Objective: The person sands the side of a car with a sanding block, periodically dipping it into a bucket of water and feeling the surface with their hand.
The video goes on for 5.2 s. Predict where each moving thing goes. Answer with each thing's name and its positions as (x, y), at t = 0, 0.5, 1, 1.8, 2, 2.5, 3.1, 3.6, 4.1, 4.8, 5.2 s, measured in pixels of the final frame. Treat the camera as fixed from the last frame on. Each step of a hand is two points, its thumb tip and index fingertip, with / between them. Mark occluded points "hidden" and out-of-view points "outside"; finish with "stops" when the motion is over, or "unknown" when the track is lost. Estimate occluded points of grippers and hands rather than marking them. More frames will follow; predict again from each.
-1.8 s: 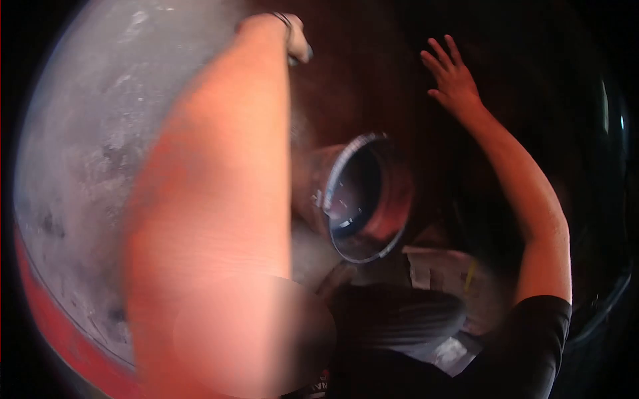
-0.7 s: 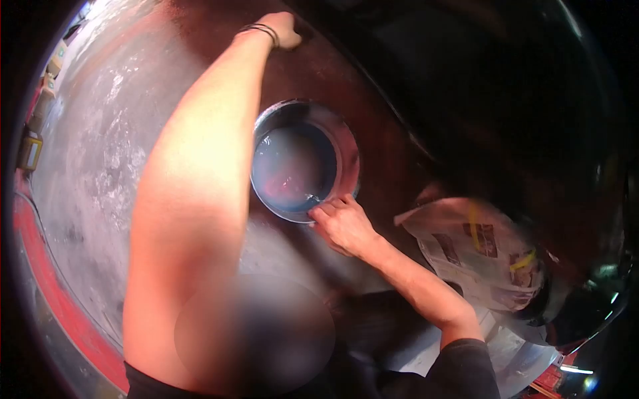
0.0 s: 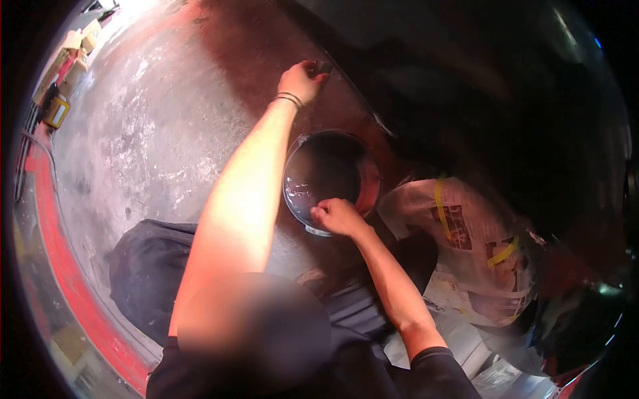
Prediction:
small sanding block: (321, 69) (295, 88) (363, 77) (329, 35) (371, 72) (358, 80) (392, 122) (384, 125) (408, 136) (346, 54) (339, 50)
left hand: (325, 76)/(312, 65) (303, 86)/(290, 87) (373, 76)/(354, 72) (346, 40)/(335, 40) (379, 74)/(363, 69) (366, 79)/(358, 82) (399, 122)/(388, 123) (393, 125)/(387, 131) (421, 145)/(402, 131) (353, 52)/(344, 49) (340, 30)/(323, 23)
right hand: (311, 209)/(316, 217) (333, 190)/(337, 194) (334, 213)/(343, 207) (341, 211)/(348, 212) (341, 219)/(351, 219) (346, 220)/(352, 215) (345, 209)/(350, 211) stops

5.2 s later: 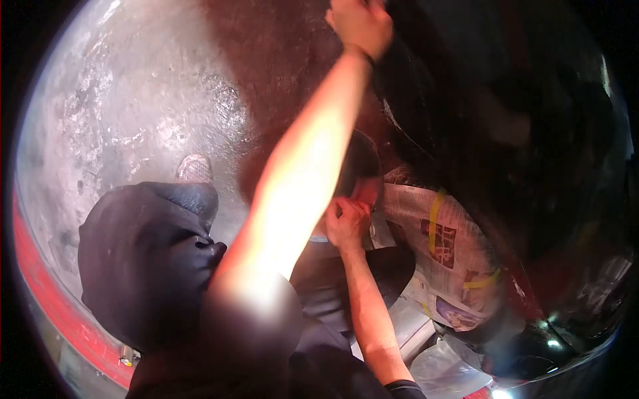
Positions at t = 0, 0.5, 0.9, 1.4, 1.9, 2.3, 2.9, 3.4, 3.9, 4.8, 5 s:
small sanding block: (374, 17) (364, 7) (400, 48) (507, 57) (425, 20) (465, 106) (505, 67) (506, 97) (471, 167) (458, 103) outside
left hand: outside (374, 12)/(364, 3) (411, 62)/(397, 35) (500, 72)/(486, 27) (437, 36)/(422, 19) (463, 114)/(459, 83) (511, 105)/(523, 81) (509, 114)/(504, 96) (464, 163)/(472, 137) (459, 98)/(455, 70) (416, 9)/outside

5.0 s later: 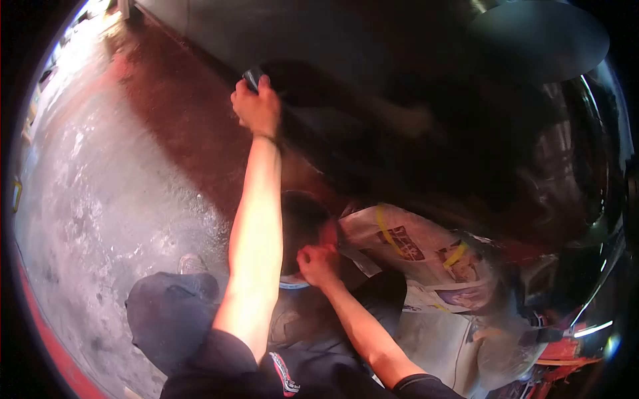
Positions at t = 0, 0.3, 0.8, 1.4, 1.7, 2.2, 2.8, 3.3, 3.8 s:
small sanding block: (254, 79) (380, 161) (405, 121) (268, 143) (162, 165) (294, 185) hidden outside hidden
left hand: (275, 85)/(264, 83) (369, 155)/(361, 141) (383, 124)/(375, 104) (279, 155)/(261, 138) (158, 161)/(158, 160) (300, 180)/(297, 180) unknown
right hand: (299, 255)/(303, 254) (299, 254)/(304, 257) (299, 255)/(305, 255) (280, 251)/(284, 247) (283, 253)/(283, 248) (421, 169)/(387, 170) unknown

